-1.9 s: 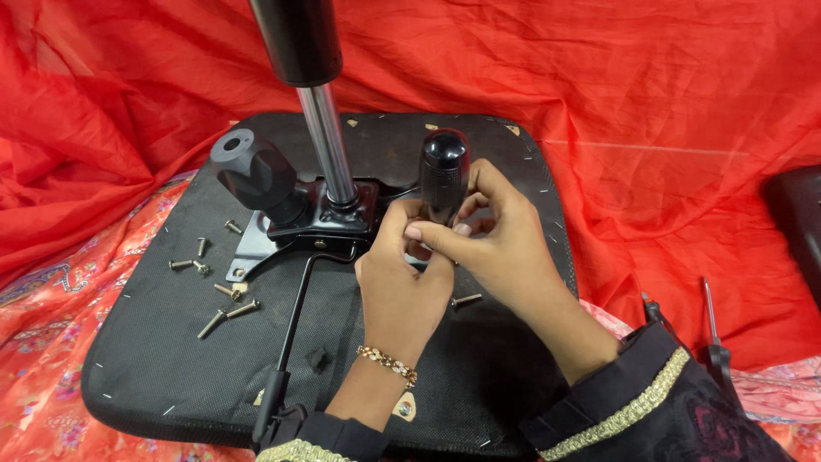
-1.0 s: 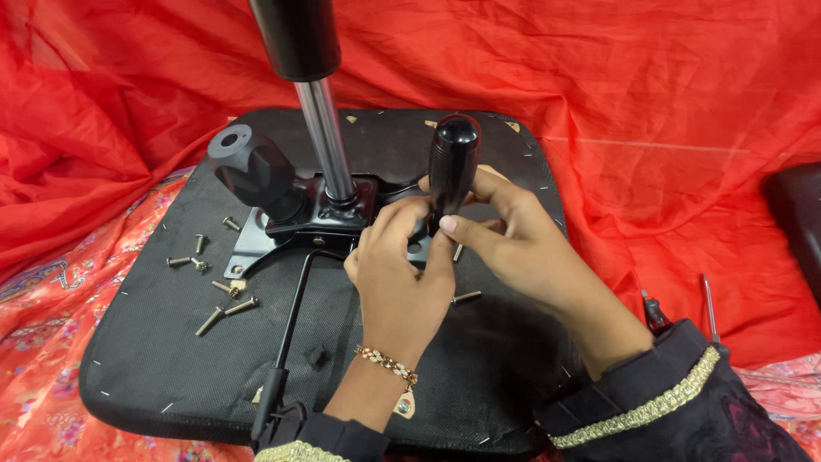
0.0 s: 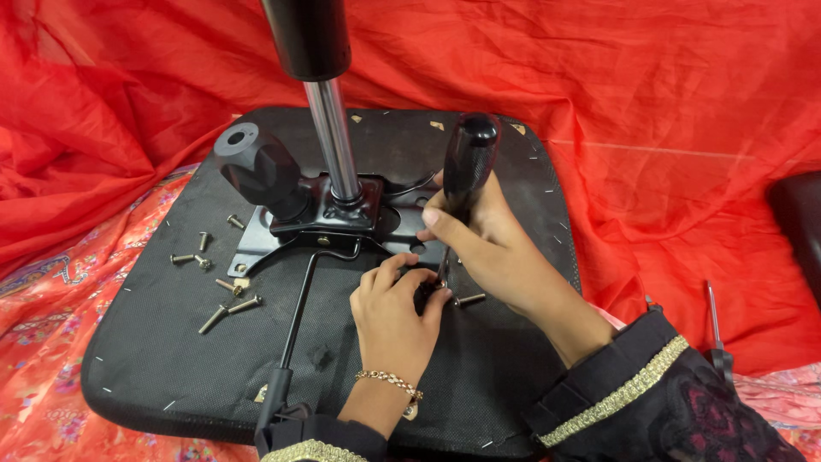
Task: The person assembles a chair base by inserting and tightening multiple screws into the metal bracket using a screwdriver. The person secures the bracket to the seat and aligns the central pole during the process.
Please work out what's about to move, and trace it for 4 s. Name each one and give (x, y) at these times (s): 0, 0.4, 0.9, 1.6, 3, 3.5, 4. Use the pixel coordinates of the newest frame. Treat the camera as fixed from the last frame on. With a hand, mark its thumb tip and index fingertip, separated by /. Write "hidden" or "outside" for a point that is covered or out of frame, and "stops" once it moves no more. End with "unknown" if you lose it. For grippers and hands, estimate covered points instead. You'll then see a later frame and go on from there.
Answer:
large black-handled screwdriver: (459, 203) (446, 199) (451, 198) (423, 225) (437, 209) (441, 204) (448, 211)
left hand: (445, 293)/(431, 280) (438, 286)/(432, 277) (441, 286)/(433, 280) (450, 288)/(424, 276) (459, 252)/(426, 221) (457, 243)/(427, 214) (458, 246)/(432, 219)
right hand: (433, 216)/(438, 178) (431, 230)/(433, 195) (432, 210)/(429, 202) (393, 254)/(454, 230) (424, 232)/(426, 209) (426, 219)/(422, 192) (429, 229)/(416, 195)

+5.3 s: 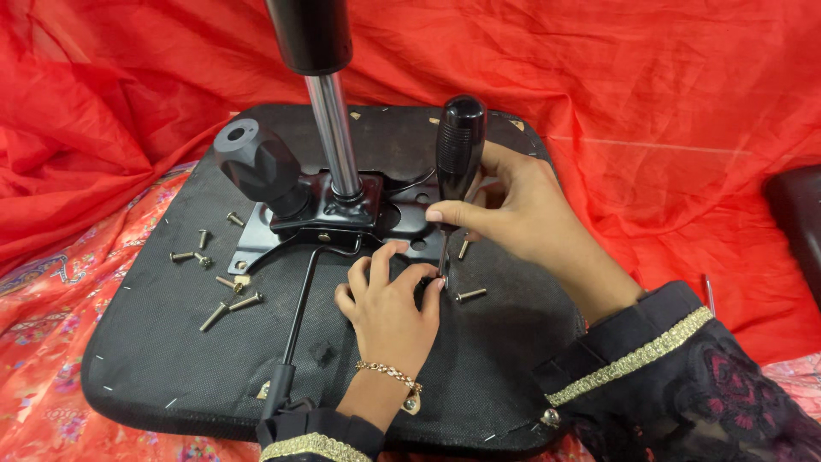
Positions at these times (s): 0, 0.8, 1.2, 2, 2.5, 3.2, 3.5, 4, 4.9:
large black-handled screwdriver: (453, 193) (461, 190) (469, 188) (455, 185) (457, 185) (448, 189) (448, 185) (453, 186) (504, 200)
left hand: (439, 284)/(432, 278) (436, 284)/(431, 276) (435, 286)/(432, 279) (487, 179)/(456, 150) (474, 189)/(455, 128) (459, 191)/(457, 143) (453, 177)/(447, 125) (438, 184)/(441, 149) (393, 271)/(439, 272)
right hand: (432, 214)/(448, 181) (451, 204)/(450, 176) (447, 208)/(470, 185) (453, 217)/(445, 195) (446, 220)/(445, 186) (443, 226)/(441, 215) (437, 220)/(452, 204) (433, 222)/(454, 200) (468, 220)/(493, 205)

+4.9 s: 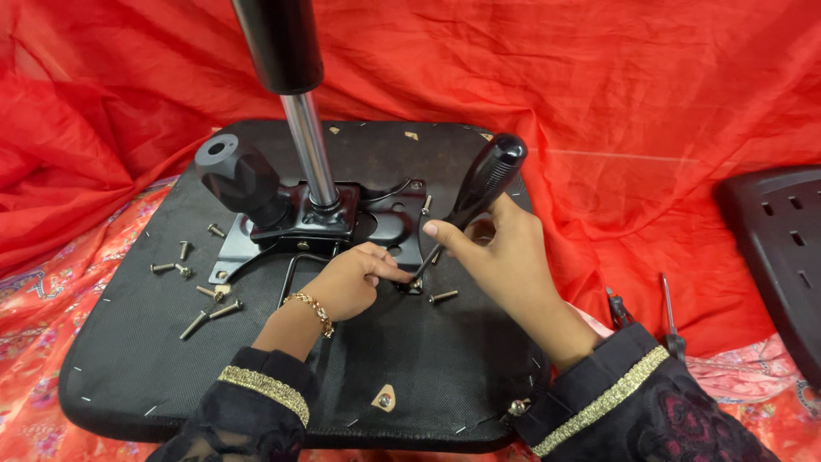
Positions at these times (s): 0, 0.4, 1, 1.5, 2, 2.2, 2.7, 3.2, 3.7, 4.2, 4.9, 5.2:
large black-handled screwdriver: (467, 210) (425, 232) (414, 251) (454, 215) (265, 210) (210, 212) (178, 212) (178, 201) (177, 193) (182, 204) (169, 201) (166, 207)
silver screw: (416, 284) (416, 289) (406, 290) (370, 293) stops
silver screw: (163, 267) (163, 267) (163, 267) (163, 267) (163, 267) (169, 268) (186, 271) (204, 275) (208, 285) stops
left hand: (368, 280)/(413, 280) (371, 281)/(408, 278) (368, 293)/(407, 279) (217, 263)/(226, 246) (146, 270)/(141, 241) (142, 250)/(145, 232) (165, 251)/(162, 239) (197, 276)/(199, 267) (200, 286)/(202, 275) (208, 291)/(205, 253) (208, 288)/(206, 270) (208, 289)/(207, 272)
right hand: (434, 230)/(458, 215) (405, 259)/(408, 238) (382, 267)/(412, 249) (423, 208)/(432, 214) (252, 196)/(245, 208) (198, 204)/(195, 213) (155, 204)/(177, 210) (154, 212)/(177, 210) (161, 215)/(175, 181) (165, 225)/(182, 193) (147, 224)/(167, 195) (144, 231)/(162, 196)

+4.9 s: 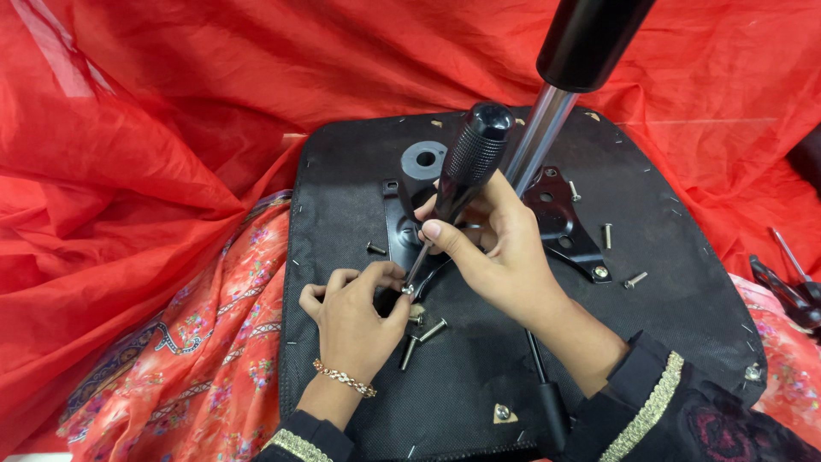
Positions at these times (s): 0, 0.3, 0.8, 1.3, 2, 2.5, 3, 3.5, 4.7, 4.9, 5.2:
large black-handled screwdriver: (450, 198) (443, 205) (449, 213) (442, 203) (436, 206) (452, 207) (439, 210) (436, 232) (420, 214) (403, 204) (405, 200)
left hand: (407, 297)/(399, 278) (409, 297)/(401, 280) (409, 295)/(406, 282) (411, 295)/(407, 281) (409, 297)/(406, 273) (418, 304)/(402, 270) (414, 302)/(406, 287) (419, 299)/(406, 291) (466, 222)/(428, 185) (455, 206)/(431, 189) (445, 214)/(411, 168)
right hand: (428, 227)/(438, 192) (421, 236)/(428, 195) (412, 230)/(419, 229) (423, 232)/(414, 216) (411, 229)/(413, 217) (425, 226)/(425, 206) (421, 234)/(411, 213) (393, 262)/(430, 257) (404, 245)/(420, 230) (405, 243)/(393, 221) (406, 242)/(402, 216)

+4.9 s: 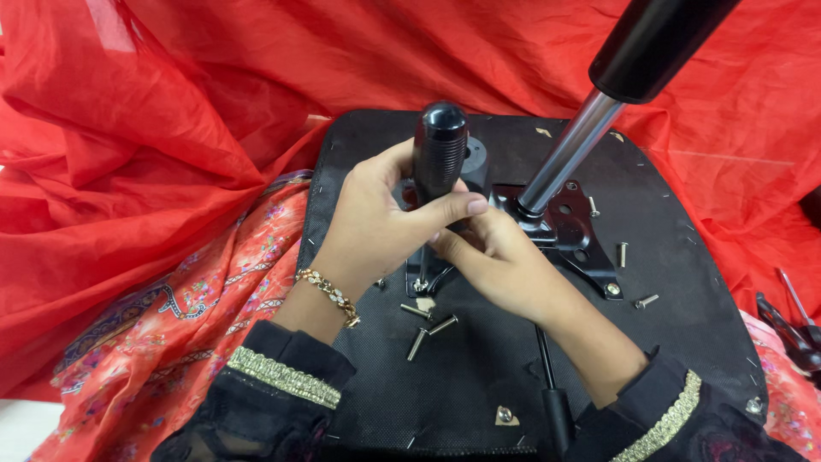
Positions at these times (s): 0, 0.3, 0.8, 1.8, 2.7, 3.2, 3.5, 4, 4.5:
large black-handled screwdriver: (432, 195) (434, 192) (430, 186) (451, 192) (461, 189) (449, 200) (468, 201) (453, 197) (451, 193)
left hand: (485, 203)/(463, 183) (473, 210)/(446, 161) (434, 184)/(433, 137) (419, 290)/(418, 284) (414, 293)/(420, 283) (451, 219)/(438, 151) (478, 204)/(461, 156) (480, 205)/(455, 155) (472, 198)/(447, 159)
right hand: (428, 235)/(419, 212) (428, 234)/(428, 208) (432, 221)/(419, 194) (434, 220)/(431, 198) (443, 209)/(439, 191) (422, 231)/(431, 178) (430, 232)/(445, 218) (434, 238)/(444, 232) (423, 230)/(431, 185)

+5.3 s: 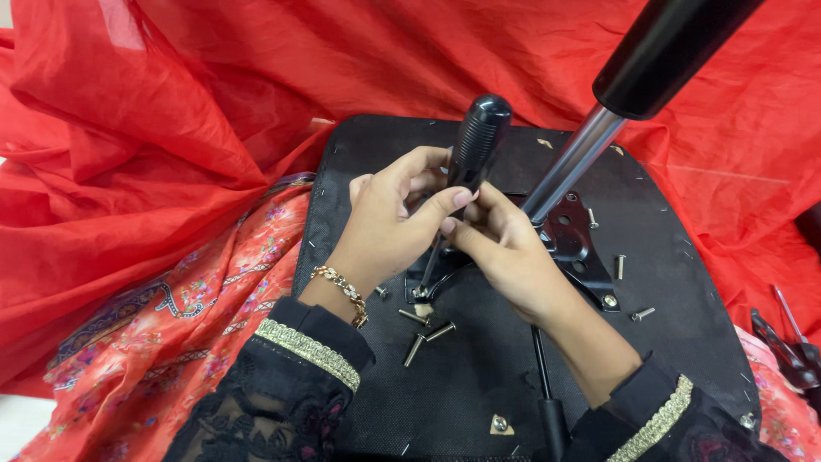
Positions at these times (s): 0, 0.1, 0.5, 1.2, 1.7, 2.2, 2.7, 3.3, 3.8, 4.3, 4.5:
large black-handled screwdriver: (462, 190) (463, 190) (452, 192) (459, 194) (470, 201) (477, 198) (451, 204) (453, 205) (473, 221) (445, 201) (438, 209)
left hand: (468, 193)/(465, 164) (462, 197)/(466, 164) (402, 215)/(410, 188) (426, 297)/(424, 286) (429, 296)/(417, 286) (430, 297)/(419, 287) (431, 300)/(417, 285) (434, 300)/(418, 287) (411, 298)/(426, 282) (422, 298)/(424, 287) (427, 307)/(424, 285)
right hand: (446, 222)/(436, 183) (443, 227)/(435, 198) (431, 235)/(431, 197) (441, 221)/(442, 168) (447, 215)/(442, 193) (447, 209)/(460, 173) (435, 231)/(447, 180) (430, 231)/(433, 209) (434, 236)/(427, 186) (425, 238)/(420, 211) (418, 249)/(423, 203)

